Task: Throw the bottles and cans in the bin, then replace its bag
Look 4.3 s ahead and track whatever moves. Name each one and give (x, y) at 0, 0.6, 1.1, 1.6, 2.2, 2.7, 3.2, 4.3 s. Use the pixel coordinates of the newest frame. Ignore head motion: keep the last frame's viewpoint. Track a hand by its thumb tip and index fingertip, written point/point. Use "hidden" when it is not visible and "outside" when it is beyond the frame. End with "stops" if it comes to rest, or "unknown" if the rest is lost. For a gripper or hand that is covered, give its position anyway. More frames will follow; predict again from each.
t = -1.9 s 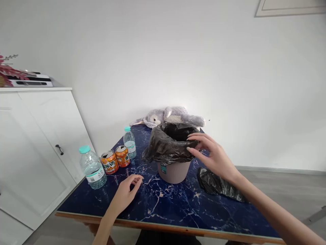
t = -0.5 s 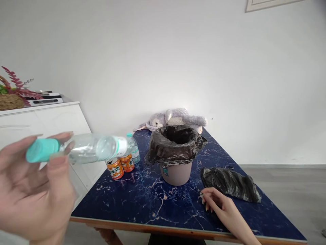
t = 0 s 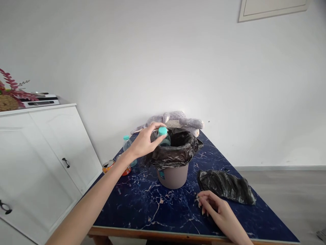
clear plastic bottle with teal cap: (165, 139) (175, 148) (175, 148) (175, 148) hidden hidden hidden hidden
clear plastic bottle with teal cap: (129, 148) (129, 148) (131, 153) (146, 114) hidden hidden hidden hidden
orange soda can: (126, 169) (126, 169) (126, 169) (126, 169) (126, 169) (126, 169) (126, 169) (143, 121)
black trash bag: (174, 148) (174, 148) (174, 148) (174, 148) (174, 143) (170, 142) (173, 146) (172, 149)
left hand: (166, 136)/(166, 127) (153, 135)/(157, 132) (132, 140)/(132, 136) (139, 114)/(137, 102) (162, 148)/(163, 132) (151, 128)/(153, 127) unknown

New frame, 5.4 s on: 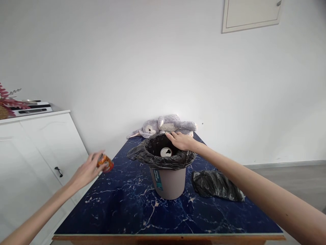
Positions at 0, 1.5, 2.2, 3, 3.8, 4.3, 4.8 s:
orange soda can: (105, 163) (163, 152) hidden hidden hidden hidden hidden
black trash bag: (166, 152) (166, 153) (166, 141) (172, 161) (178, 176) (176, 175) (173, 150)
left hand: (108, 161)/(105, 151) (136, 147)/(138, 150) (125, 132)/(118, 126) (145, 151)/(140, 147) (117, 179)/(116, 186) (148, 209)/(152, 191) (145, 141)/(150, 137)
right hand: (172, 139)/(164, 135) (189, 139)/(185, 150) (205, 128)/(208, 117) (196, 146)/(203, 147) (251, 176)/(252, 180) (204, 205)/(198, 191) (205, 134)/(194, 133)

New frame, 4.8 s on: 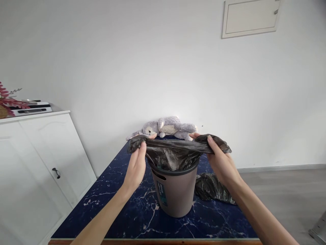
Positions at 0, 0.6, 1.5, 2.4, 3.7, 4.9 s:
black trash bag: (175, 152) (170, 154) (169, 157) (172, 157) (178, 156) (175, 157)
left hand: (147, 142)/(152, 139) (164, 133)/(163, 133) (165, 131)/(162, 135) (181, 153)/(177, 125) (172, 145)/(173, 154) (163, 138)/(159, 142)
right hand: (207, 136)/(195, 135) (166, 131)/(172, 142) (166, 136)/(169, 149) (158, 142)/(155, 146) (188, 140)/(177, 145) (195, 148)/(185, 148)

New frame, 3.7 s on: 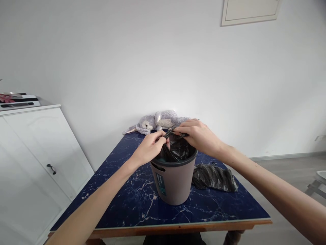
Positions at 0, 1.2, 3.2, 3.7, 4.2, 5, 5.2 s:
black trash bag: (174, 148) (172, 149) (211, 102) (208, 138) (201, 142) (190, 148) (190, 148)
mauve plastic bin: (173, 175) (173, 175) (173, 175) (173, 175) (173, 175) (152, 168) (142, 165)
left hand: (169, 138)/(170, 146) (160, 131)/(156, 136) (132, 169)/(134, 174) (132, 170)/(134, 175) (133, 170)/(134, 175) (146, 196)/(129, 167) (143, 188)/(123, 167)
right hand: (184, 133)/(173, 138) (191, 140)/(182, 141) (225, 71)/(221, 75) (201, 123)/(200, 124) unknown

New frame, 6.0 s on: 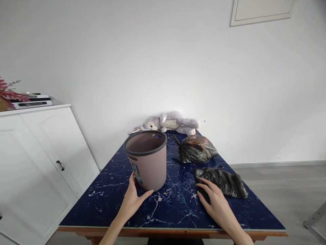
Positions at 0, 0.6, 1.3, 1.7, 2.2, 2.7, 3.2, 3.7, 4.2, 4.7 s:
black trash bag: (222, 182) (222, 182) (222, 182) (222, 182) (200, 192) (201, 192) (202, 193) (201, 193) (204, 199) (207, 200)
left hand: (150, 189)/(133, 170) (137, 183)/(136, 177) (138, 185)/(137, 181) (144, 188)/(145, 191) (148, 192)/(149, 195) stops
right hand: (200, 192)/(196, 185) (199, 193)/(195, 186) (200, 194)/(195, 188) (199, 194)/(194, 189) (205, 186)/(200, 180) (204, 196)/(197, 193) (196, 188)/(186, 179) (200, 191)/(191, 183) (212, 206)/(199, 192) unknown

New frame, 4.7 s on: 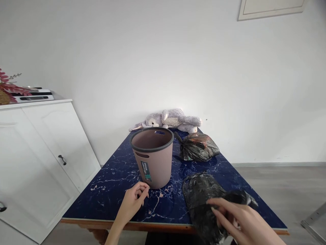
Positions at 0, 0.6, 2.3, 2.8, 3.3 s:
black trash bag: (209, 196) (211, 198) (169, 200) (147, 190) (146, 198)
left hand: (149, 187)/(149, 190) (149, 187)/(150, 189) (134, 162)/(134, 168) (110, 153)/(114, 150) unknown

